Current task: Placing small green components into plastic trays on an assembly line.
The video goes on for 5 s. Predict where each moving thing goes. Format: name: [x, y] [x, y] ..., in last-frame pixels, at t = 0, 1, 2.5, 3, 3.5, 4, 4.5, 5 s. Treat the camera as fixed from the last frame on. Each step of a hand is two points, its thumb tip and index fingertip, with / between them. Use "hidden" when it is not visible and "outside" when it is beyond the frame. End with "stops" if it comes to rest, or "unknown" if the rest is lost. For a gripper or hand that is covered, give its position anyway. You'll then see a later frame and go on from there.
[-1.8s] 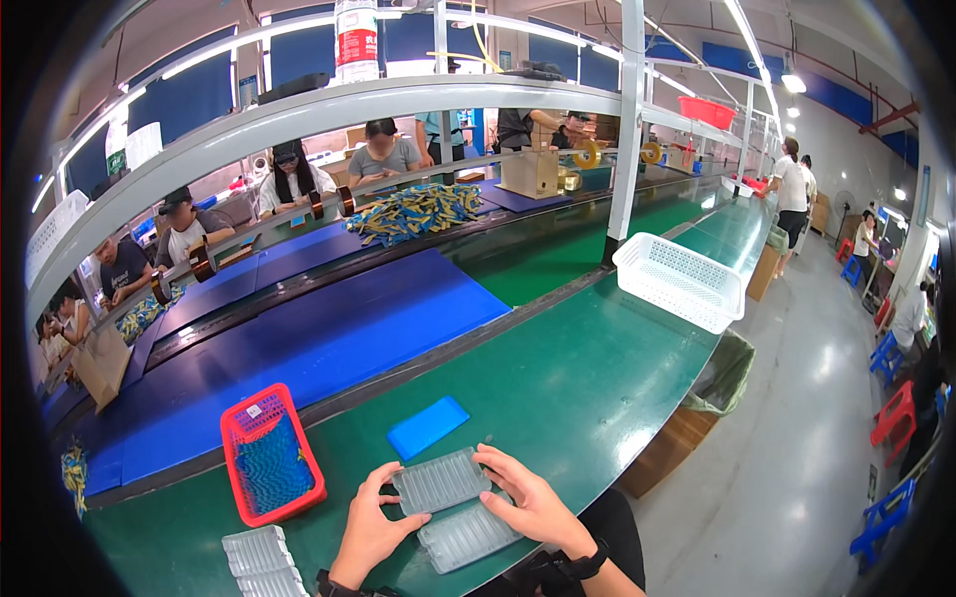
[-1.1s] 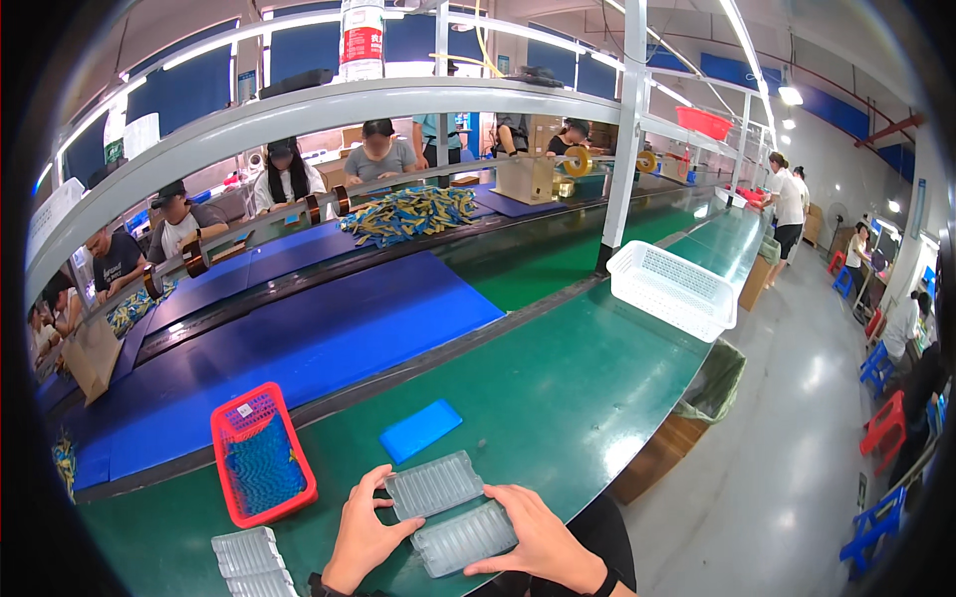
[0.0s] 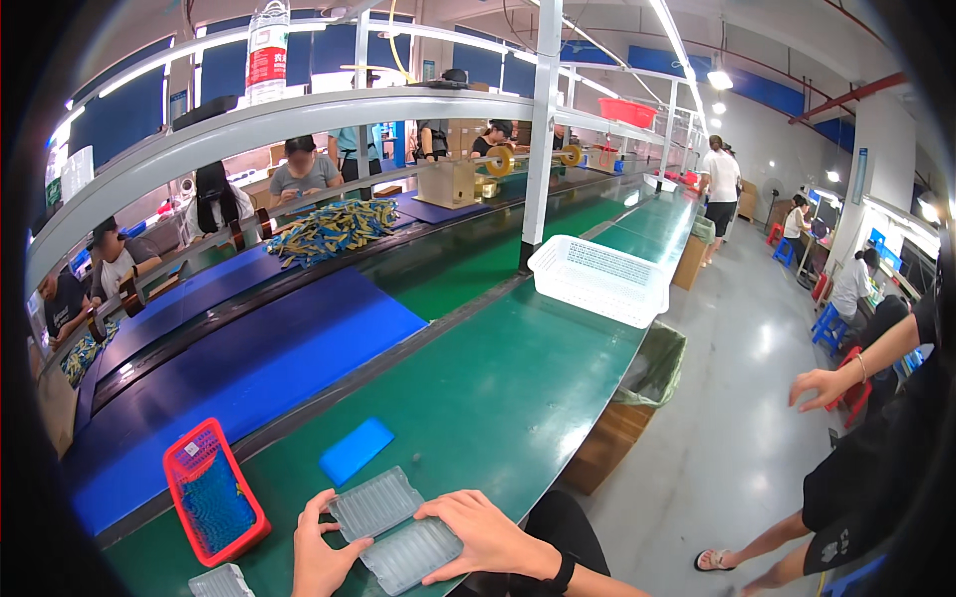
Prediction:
clear ribbed plastic tray: [375, 504] [371, 501] [376, 488] [375, 501] [398, 505] [402, 527] [418, 511] [427, 494]
clear ribbed plastic tray: hidden [420, 554] hidden [418, 555] [498, 441] [499, 431] stops
clear ribbed plastic tray: hidden hidden hidden hidden hidden [404, 521] [489, 422] [494, 428]
left hand: [370, 548]/[330, 494] [281, 513]/[264, 490] [348, 536]/[316, 483] [363, 535]/[331, 486] [394, 547]/[352, 496] [410, 561]/[364, 504] [417, 557]/[376, 504] [425, 536]/[389, 494]

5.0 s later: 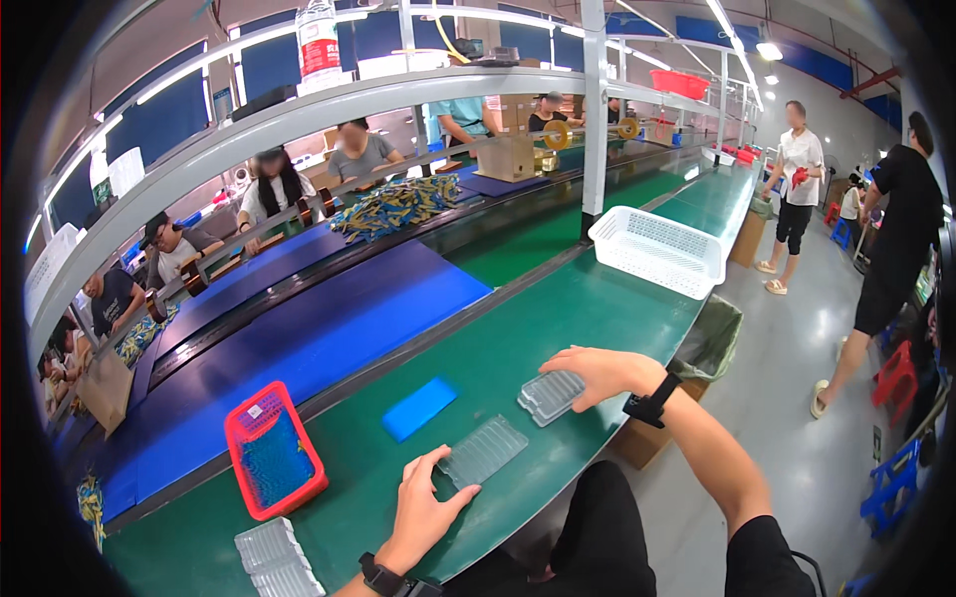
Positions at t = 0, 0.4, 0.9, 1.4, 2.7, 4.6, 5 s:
clear ribbed plastic tray: [482, 452] [497, 436] stops
clear ribbed plastic tray: [267, 543] [267, 543] [267, 543] [268, 544] [267, 545] [379, 509] [412, 490]
clear ribbed plastic tray: [285, 581] [285, 581] [285, 581] hidden hidden [416, 549] [446, 529]
left hand: [476, 495]/[446, 452] [492, 477]/[461, 428] [307, 585]/[236, 548] [262, 563]/[236, 537] [248, 558]/[230, 535] [345, 542]/[329, 524] [364, 537]/[364, 519]
right hand: [579, 405]/[543, 371] [575, 419]/[538, 371] [569, 499]/[554, 485] [551, 502]/[537, 486] [548, 505]/[535, 489] [552, 505]/[539, 489] [563, 506]/[552, 488]

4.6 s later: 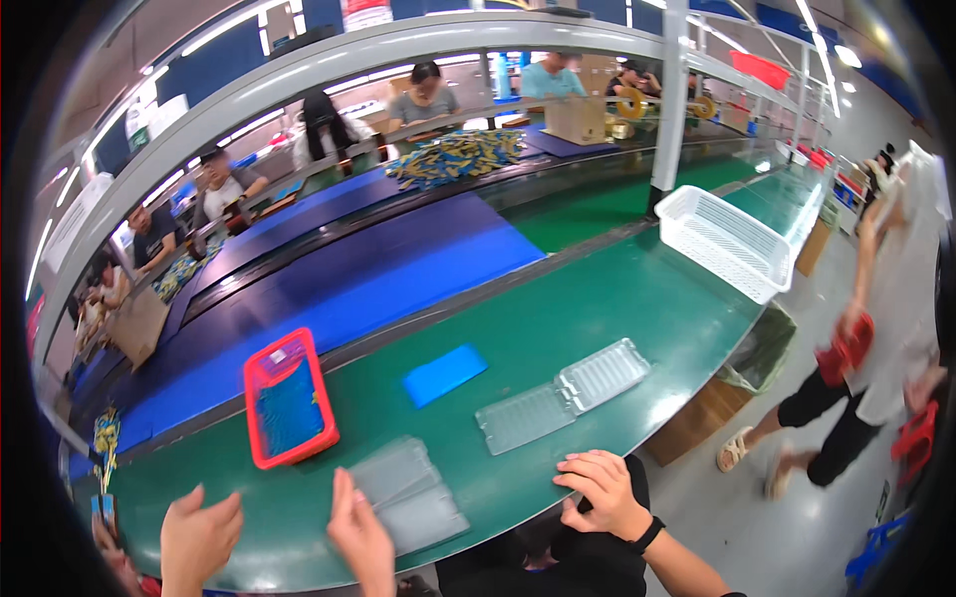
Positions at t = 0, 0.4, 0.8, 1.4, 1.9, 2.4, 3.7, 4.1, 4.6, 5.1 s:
clear ribbed plastic tray: [603, 375] [603, 375] [603, 375] [603, 375] [603, 375] [603, 375] [602, 380] [514, 417] [510, 421] [454, 392]
clear ribbed plastic tray: [391, 472] [427, 459] stops
clear ribbed plastic tray: [420, 518] [453, 507] [453, 507] [453, 507] [453, 507] [453, 507] [453, 507] [453, 507] hidden hidden
left hand: [350, 497]/[339, 476] [368, 499]/[374, 479] [388, 560]/[384, 551] [354, 529]/[359, 529] [373, 523]/[368, 516] [377, 522]/[371, 514] [460, 539]/[388, 490] [453, 534]/[385, 489] [450, 533]/[389, 491] [444, 531]/[387, 487]
right hand: [570, 497]/[561, 479] [580, 502]/[574, 481] [599, 457]/[592, 443] [631, 407]/[641, 362] [628, 409]/[640, 360] [627, 409]/[639, 360] [625, 397]/[600, 362] [541, 435]/[521, 386] [538, 443]/[520, 398] [477, 418]/[459, 359]

